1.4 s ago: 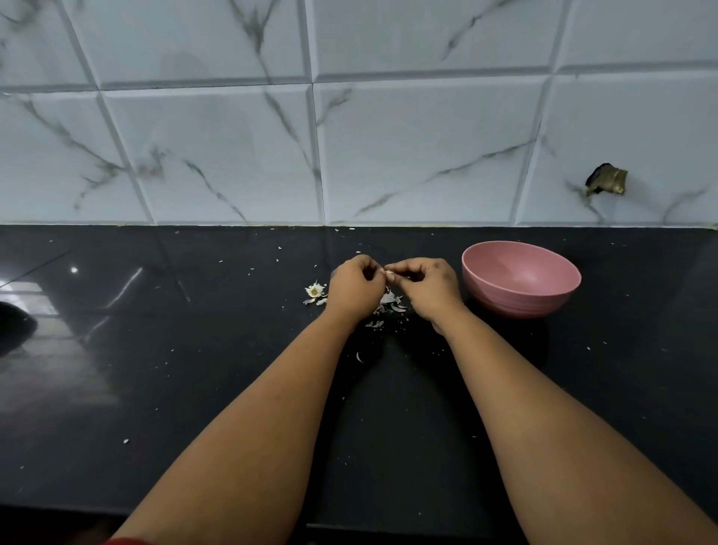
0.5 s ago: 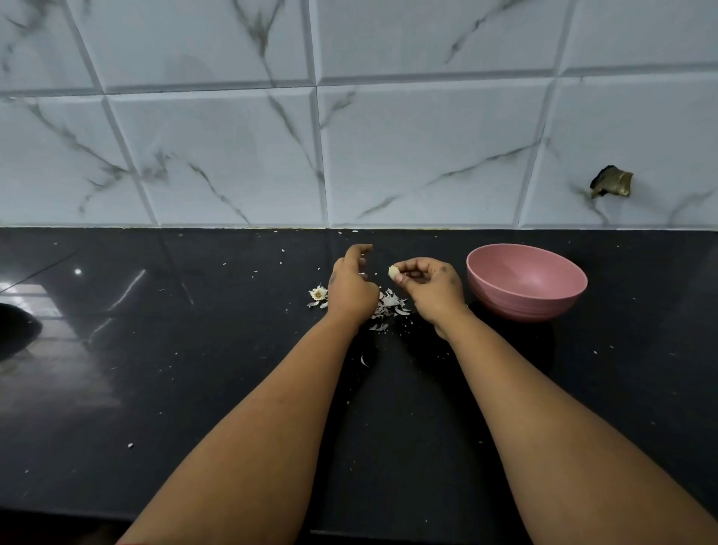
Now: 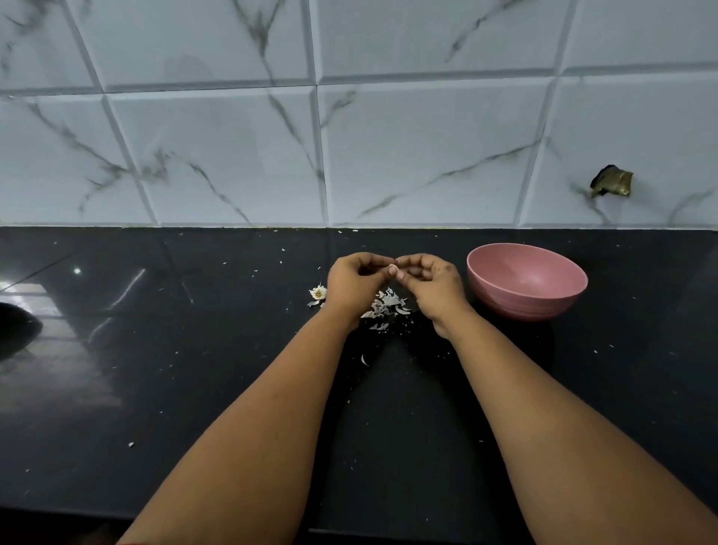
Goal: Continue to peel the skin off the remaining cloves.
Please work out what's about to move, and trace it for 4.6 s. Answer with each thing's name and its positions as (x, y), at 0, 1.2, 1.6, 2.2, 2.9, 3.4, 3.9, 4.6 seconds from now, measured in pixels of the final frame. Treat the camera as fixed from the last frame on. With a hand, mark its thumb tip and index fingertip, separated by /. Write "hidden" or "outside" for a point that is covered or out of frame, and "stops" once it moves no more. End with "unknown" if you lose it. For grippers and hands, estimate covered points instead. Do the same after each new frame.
left hand: (395, 271)/(394, 266) (387, 277)/(394, 278) (391, 269)/(402, 278) (391, 271)/(389, 272) (379, 274)/(389, 278) (400, 262)/(387, 244) (391, 261)/(394, 264) (405, 274)/(396, 275)

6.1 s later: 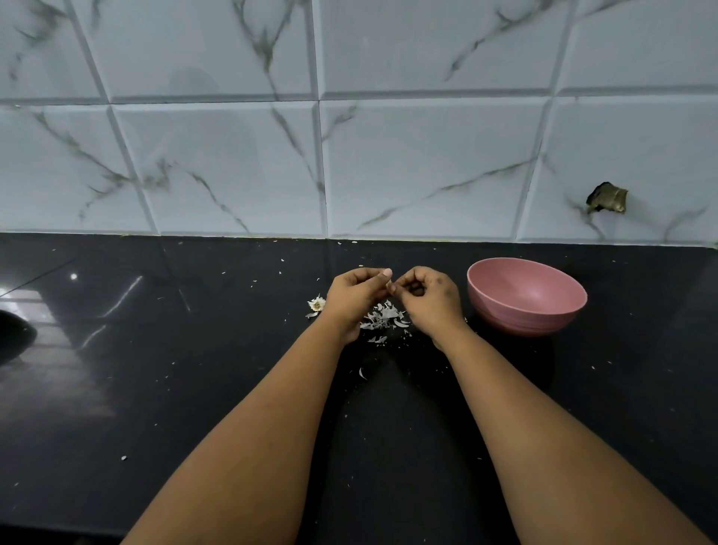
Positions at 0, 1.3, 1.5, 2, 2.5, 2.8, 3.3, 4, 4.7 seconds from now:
left hand: (389, 274)/(391, 276) (383, 278)/(395, 278) (390, 281)/(402, 281) (389, 286)/(394, 276) (392, 281)/(384, 278) (395, 283)/(395, 277) (389, 277)/(390, 273) (379, 275)/(386, 279) (375, 277)/(376, 281)
right hand: (390, 284)/(394, 289) (400, 280)/(397, 285) (410, 283)/(408, 290) (424, 270)/(415, 285) (393, 276)/(392, 273) (398, 276)/(393, 270) (392, 282)/(388, 271) (385, 285)/(386, 277) (385, 288)/(380, 275)

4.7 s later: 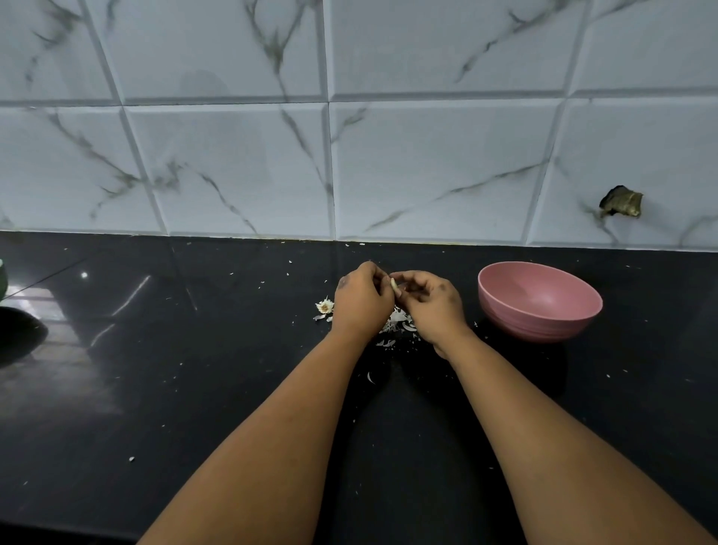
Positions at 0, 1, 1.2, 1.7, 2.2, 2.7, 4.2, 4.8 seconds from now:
left hand: (384, 280)/(385, 284) (399, 277)/(398, 279) (397, 281)/(399, 282) (388, 276)/(391, 282) (385, 273)/(389, 280) (397, 275)/(387, 290) (387, 282)/(389, 284) (390, 280)/(388, 284)
right hand: (394, 291)/(389, 278) (396, 285)/(396, 268) (397, 284)/(396, 271) (396, 287)/(395, 275) (402, 283)/(397, 273) (407, 281)/(404, 271) (406, 283)/(399, 276) (397, 286)/(396, 278)

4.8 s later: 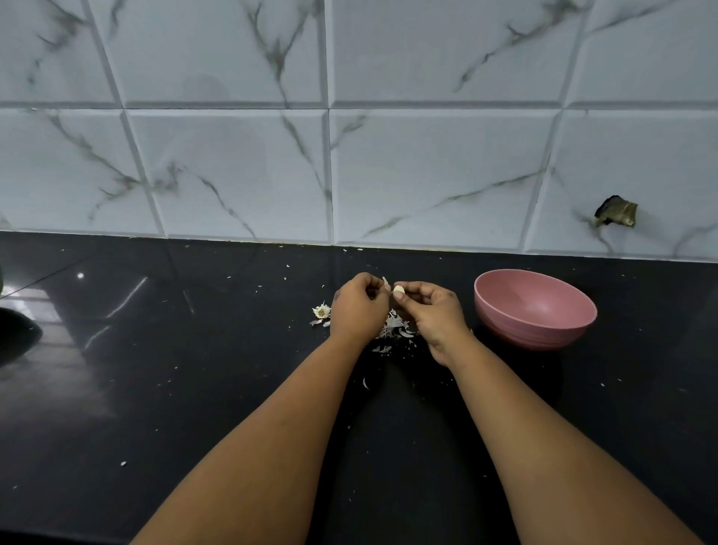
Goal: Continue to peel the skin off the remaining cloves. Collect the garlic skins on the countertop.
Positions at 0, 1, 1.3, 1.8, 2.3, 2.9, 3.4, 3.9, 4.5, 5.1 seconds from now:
left hand: (386, 286)/(385, 290) (391, 288)/(378, 275) (404, 290)/(396, 285) (399, 280)/(397, 282) (396, 286)/(397, 288) (392, 284)/(386, 298) (396, 289)/(398, 290) (405, 293)/(403, 292) (383, 278)/(392, 286) (389, 275)/(378, 277)
right hand: (393, 292)/(392, 284) (412, 290)/(403, 282) (409, 287)/(404, 283) (409, 290)/(398, 282) (407, 287)/(398, 285) (403, 288)/(400, 287) (412, 284)/(406, 286) (410, 289)/(398, 290) (414, 282)/(414, 287) (524, 275)/(509, 271)

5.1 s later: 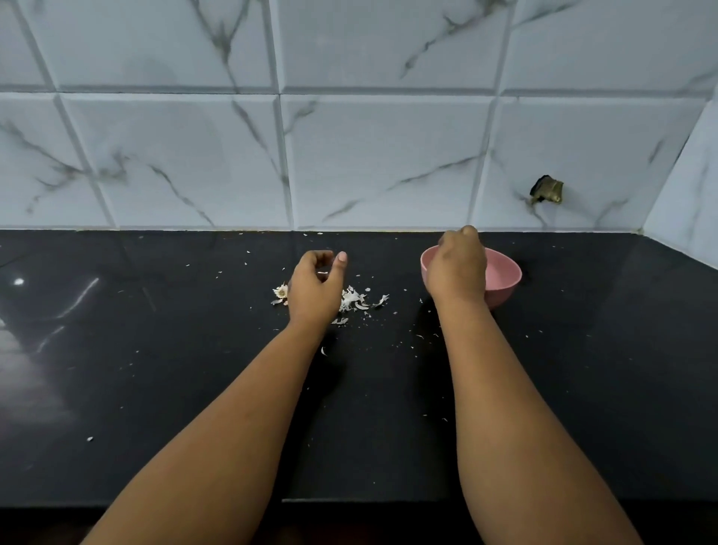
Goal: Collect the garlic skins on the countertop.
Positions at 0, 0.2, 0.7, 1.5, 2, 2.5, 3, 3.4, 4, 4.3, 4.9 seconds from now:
pile of garlic skins: (351, 300) (351, 300) (351, 300) (351, 300) (351, 300) (331, 310) (320, 317) (329, 320) (324, 326) (328, 327) (313, 332)
left hand: (341, 251)/(332, 255) (338, 255)/(319, 244) (240, 267)/(226, 276) (246, 248)/(254, 250) (252, 242)/(267, 251) (239, 248)/(261, 252) (290, 268)/(289, 268) (292, 273)/(278, 284) (297, 268)/(304, 274) (306, 284)/(306, 292) (250, 302)/(269, 302)
right hand: (460, 246)/(448, 243) (438, 243)/(429, 221) (346, 287)/(378, 267) (364, 276)/(400, 268) (341, 250)/(342, 246) (299, 260)/(303, 257) (329, 278)/(323, 270) (360, 288)/(406, 278) (349, 290)/(340, 269) (349, 311)/(386, 297) (383, 329)/(446, 317)

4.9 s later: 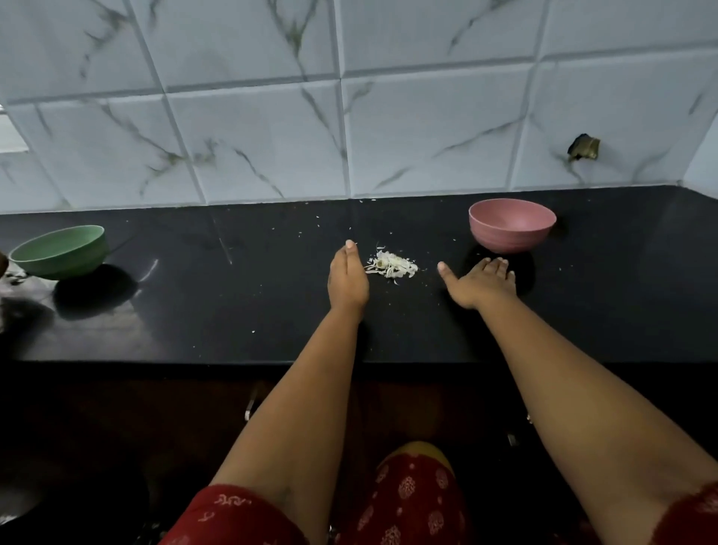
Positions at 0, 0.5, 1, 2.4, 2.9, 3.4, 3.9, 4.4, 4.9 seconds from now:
pile of garlic skins: (392, 265) (388, 262) (379, 267) (380, 296) (387, 341) (380, 408) (383, 408) (378, 411) (376, 403)
left hand: (349, 241)/(356, 246) (365, 257)/(352, 274) (346, 243)/(345, 258) unknown
right hand: (442, 264)/(491, 256) (382, 256)/(426, 236) (371, 245)/(383, 241) (371, 294)/(364, 291) (377, 322)/(365, 328) (367, 360)/(357, 374) (382, 356)/(357, 362) (351, 359)/(344, 348) (431, 289)/(462, 269)

